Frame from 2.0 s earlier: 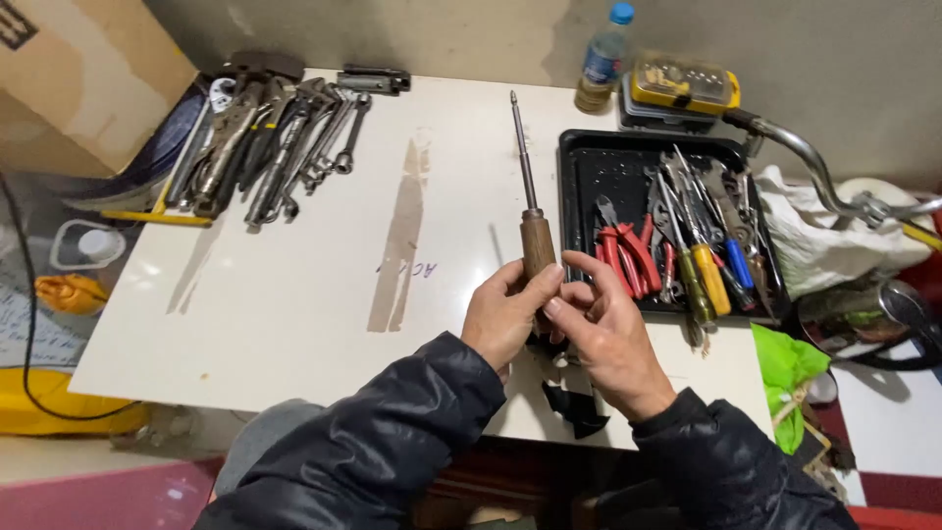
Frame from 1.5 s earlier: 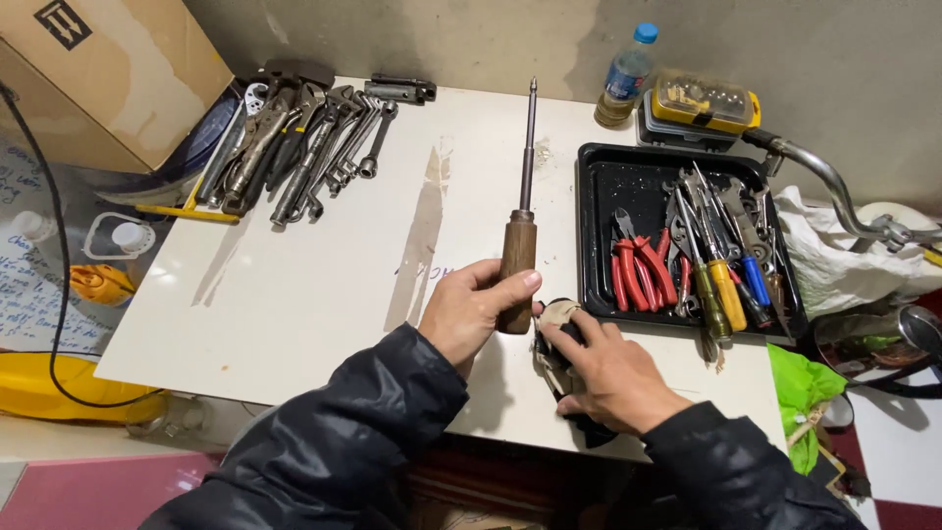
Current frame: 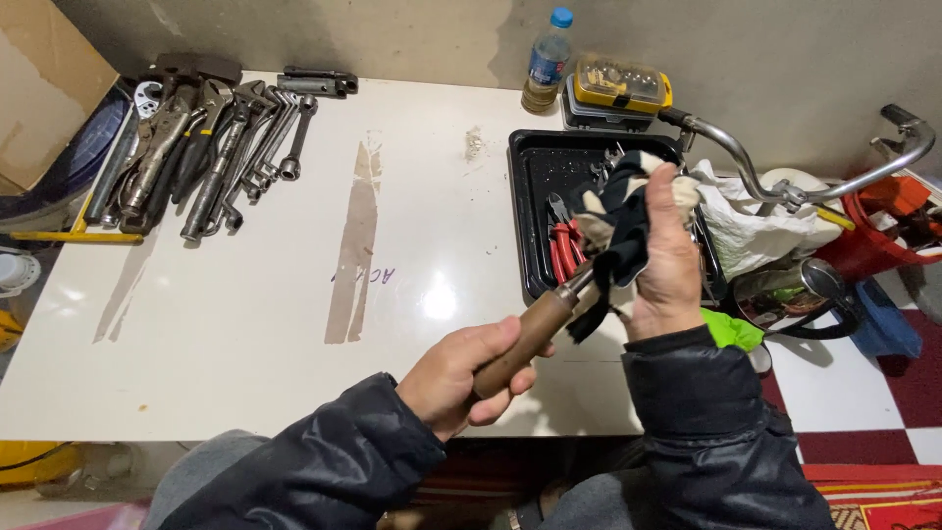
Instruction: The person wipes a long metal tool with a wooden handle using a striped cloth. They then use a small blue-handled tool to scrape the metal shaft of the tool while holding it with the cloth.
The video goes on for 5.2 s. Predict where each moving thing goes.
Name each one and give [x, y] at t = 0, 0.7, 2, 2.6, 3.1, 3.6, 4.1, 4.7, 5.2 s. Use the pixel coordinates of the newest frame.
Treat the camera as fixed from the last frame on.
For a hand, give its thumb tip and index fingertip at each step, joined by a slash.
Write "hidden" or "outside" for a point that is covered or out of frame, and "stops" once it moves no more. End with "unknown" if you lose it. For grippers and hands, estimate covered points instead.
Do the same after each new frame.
long screwdriver with wooden handle: [565, 294] [545, 288] [515, 331] [544, 301] [509, 331] [503, 270] [444, 234] [413, 223] [358, 213]
black and cream striped cloth: [618, 236] [591, 252] [556, 284] [641, 234] [553, 276] [628, 221] [524, 283] [492, 304] [509, 294]
left hand: [513, 318]/[551, 356] [506, 305]/[540, 331] [507, 304]/[537, 336] [510, 312]/[542, 353] [512, 289]/[535, 325] [487, 287]/[501, 325] [494, 271]/[472, 276] [472, 275]/[446, 263] [419, 258]/[394, 251]
right hand: [662, 167]/[619, 180] [600, 181]/[584, 202] [571, 251]/[524, 229] [700, 175]/[664, 177] [546, 233]/[550, 235] [672, 188]/[630, 172] [534, 314]/[520, 241] [543, 269]/[539, 280] [606, 222]/[578, 222]

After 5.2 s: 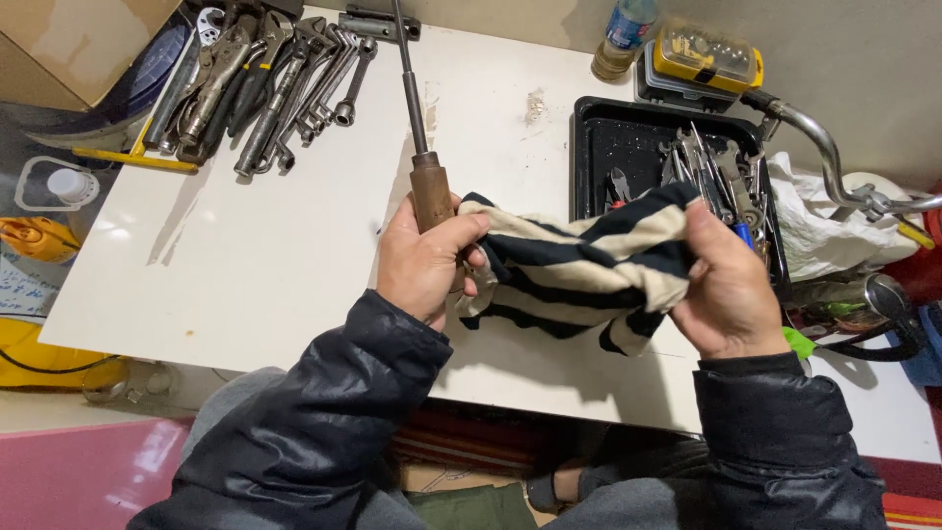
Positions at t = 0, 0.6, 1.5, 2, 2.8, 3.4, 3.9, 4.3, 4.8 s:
long screwdriver with wooden handle: [425, 162] [476, 194] [574, 282] [569, 306] [583, 284] [559, 291] [605, 281] [596, 262] [609, 282]
black and cream striped cloth: [577, 268] [581, 293] [641, 220] [581, 232] [654, 224] [611, 233] [626, 221] [651, 215] [691, 206]
left hand: [484, 218]/[457, 208] [514, 255]/[490, 246] [566, 287]/[576, 329] [570, 278]/[579, 334] [581, 321]/[551, 294] [589, 297]/[561, 320] [586, 277]/[605, 333] [601, 291]/[578, 276] [584, 282]/[599, 322]
right hand: [690, 203]/[656, 201] [643, 256]/[627, 238] [712, 183]/[671, 170] [636, 210]/[621, 199] [725, 181]/[710, 184] [690, 180]/[649, 202] [697, 180]/[694, 180] [717, 162]/[712, 172] [763, 174]/[726, 158]

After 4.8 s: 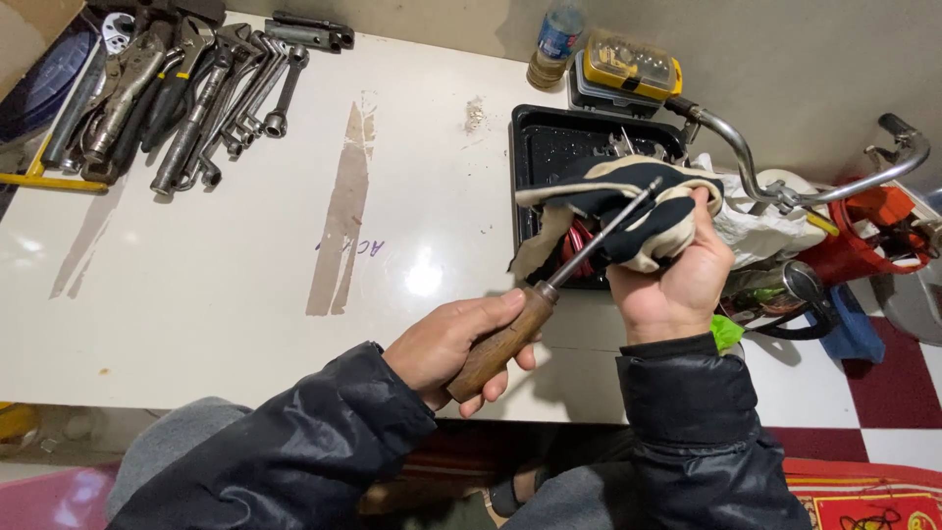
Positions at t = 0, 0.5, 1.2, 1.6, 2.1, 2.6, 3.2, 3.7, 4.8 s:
long screwdriver with wooden handle: [546, 291] [539, 281] [531, 283] [557, 277] [547, 287] [541, 297] [542, 307] [551, 310] [556, 307]
black and cream striped cloth: [618, 213] [504, 256] [537, 254] [561, 242] [612, 227] [629, 229] [614, 236] [626, 227] [617, 233]
left hand: [522, 293]/[540, 331] [532, 285]/[523, 348] [536, 286]/[518, 308] [536, 272]/[544, 329] [541, 326]/[516, 289] [510, 306]/[538, 341] [524, 332]/[529, 333] [523, 322]/[536, 351] [527, 315]/[548, 350]
right hand: [679, 182]/[646, 168] [568, 223]/[549, 231] [578, 210]/[569, 223] [627, 198]/[601, 199] [679, 187]/[654, 190] [714, 197]/[672, 183] [666, 197]/[655, 188] [694, 187]/[668, 175] [683, 199]/[666, 176]

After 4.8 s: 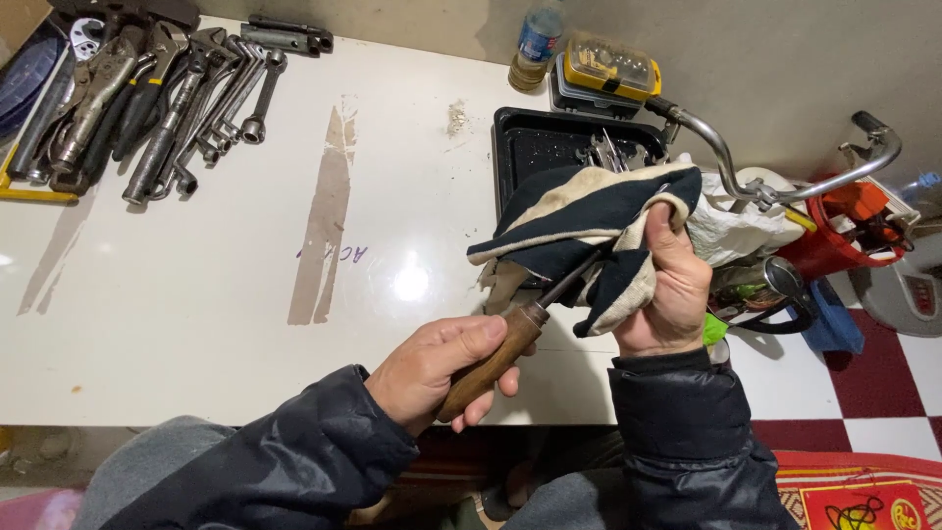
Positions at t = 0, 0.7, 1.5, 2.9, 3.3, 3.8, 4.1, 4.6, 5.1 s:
long screwdriver with wooden handle: [536, 312] [529, 319] [523, 310] [419, 197] [414, 210] [403, 211] [435, 232] [499, 326] [520, 317]
black and cream striped cloth: [595, 236] [617, 226] [610, 244] [484, 281] [524, 276] [517, 288] [527, 326] [514, 277] [539, 261]
left hand: [506, 321]/[529, 356] [505, 340]/[521, 348] [511, 342]/[514, 336] [433, 240]/[418, 221] [424, 249]/[413, 238] [416, 245]/[401, 240] [446, 268]/[417, 254] [502, 312]/[517, 334] [530, 337]/[508, 369]
right hand: [659, 201]/[642, 178] [697, 186]/[659, 166] [690, 201]/[661, 189] [540, 310]/[532, 269] [643, 234]/[635, 225] [594, 319]/[590, 262] [597, 291]/[589, 307] [549, 273]/[574, 233] [624, 209]/[623, 200]

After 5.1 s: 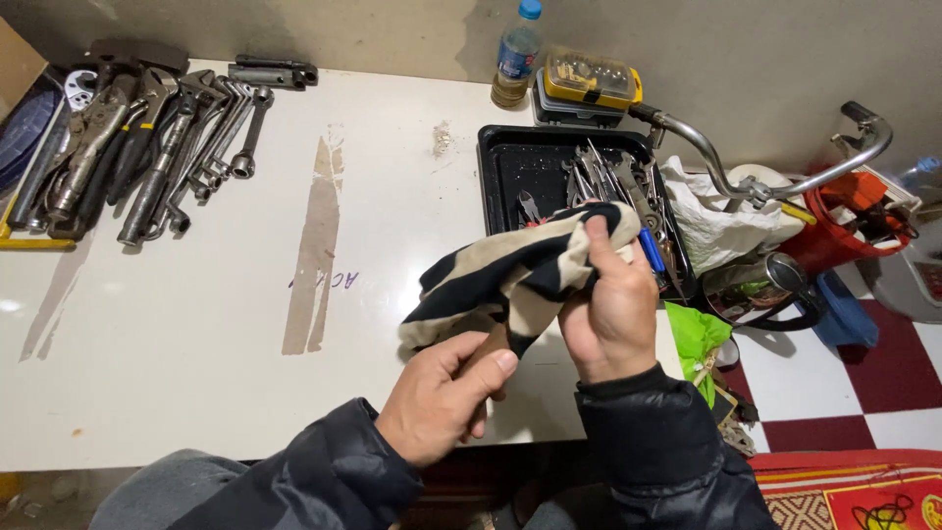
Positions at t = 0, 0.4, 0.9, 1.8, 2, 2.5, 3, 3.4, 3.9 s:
long screwdriver with wooden handle: [500, 336] [518, 331] [494, 341] [497, 331] [521, 322] [531, 329] [525, 335] [527, 339] [492, 333]
black and cream striped cloth: [518, 277] [530, 287] [513, 290] [522, 283] [540, 282] [553, 290] [559, 293] [545, 292] [509, 294]
left hand: [511, 355]/[491, 388] [494, 336]/[528, 380] [508, 356]/[499, 360] [498, 324]/[493, 362] [508, 345]/[494, 362] [510, 348]/[500, 371] [525, 374]/[505, 347] [514, 357]/[508, 380] [482, 314]/[528, 352]
right hand: [597, 221]/[597, 212] [627, 207]/[584, 235] [571, 238]/[546, 243] [590, 224]/[552, 231] [617, 211]/[590, 210] [648, 200]/[609, 217] [660, 202]/[612, 246] [651, 209]/[607, 225] [540, 249]/[514, 269]

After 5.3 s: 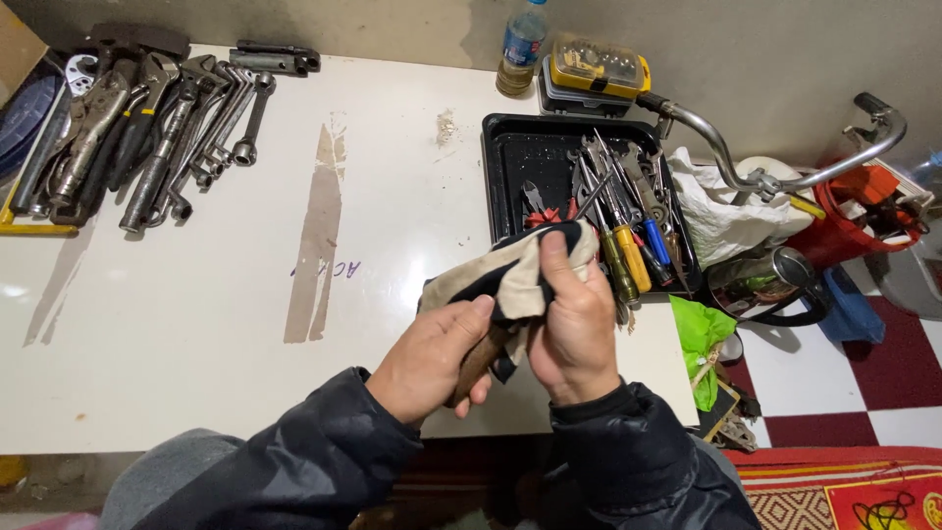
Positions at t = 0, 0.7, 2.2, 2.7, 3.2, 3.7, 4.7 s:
long screwdriver with wooden handle: [495, 337] [528, 316] [493, 303] [494, 304] [532, 307] [540, 319] [536, 316]
black and cream striped cloth: [508, 283] [574, 261] [491, 284] [494, 278] [559, 257] [570, 271] [547, 278]
left hand: [490, 299]/[488, 345] [497, 319]/[512, 350] [476, 289]/[500, 334] [505, 302]/[504, 323] [505, 316]/[511, 356] [517, 345]/[519, 359] [504, 314]/[537, 363]
right hand: [549, 236]/[547, 242] [667, 212]/[633, 201] [539, 255]/[524, 259] [557, 239]/[537, 237] [635, 204]/[612, 201] [678, 195]/[639, 215] [637, 215]/[583, 224]

